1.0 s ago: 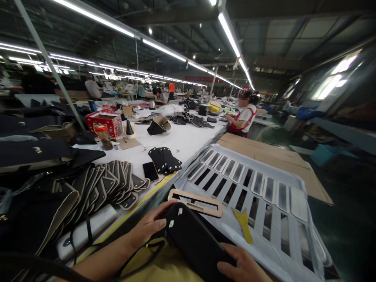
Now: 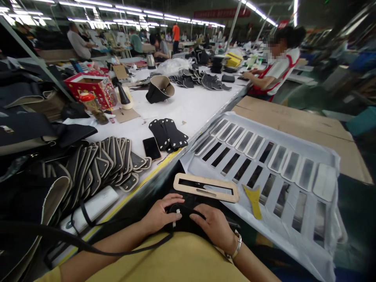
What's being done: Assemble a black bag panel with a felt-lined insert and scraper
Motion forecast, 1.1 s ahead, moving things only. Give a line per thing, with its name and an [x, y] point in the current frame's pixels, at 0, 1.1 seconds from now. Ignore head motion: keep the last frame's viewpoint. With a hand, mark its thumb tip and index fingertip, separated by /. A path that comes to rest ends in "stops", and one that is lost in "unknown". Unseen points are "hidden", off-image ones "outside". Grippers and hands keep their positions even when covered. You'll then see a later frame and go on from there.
black bag: [188, 215] [198, 217]
left hand: [181, 216]/[185, 203] [178, 212]/[177, 192]
right hand: [192, 214]/[192, 216] [194, 198]/[199, 207]

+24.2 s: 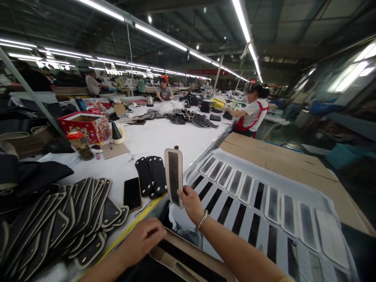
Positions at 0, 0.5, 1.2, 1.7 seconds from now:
black bag: [162, 272] outside stops
slotted wooden template frame: [191, 259] [187, 265] stops
white-edged insert with black panel: [174, 177] [205, 166] [222, 230] [210, 220]
left hand: [166, 229]/[160, 239] [163, 211]/[161, 217] [206, 203]/[204, 198] [207, 213]/[199, 203]
right hand: [177, 190]/[178, 192] [204, 171]/[202, 171] [244, 223]/[228, 210] [216, 246]/[222, 209]

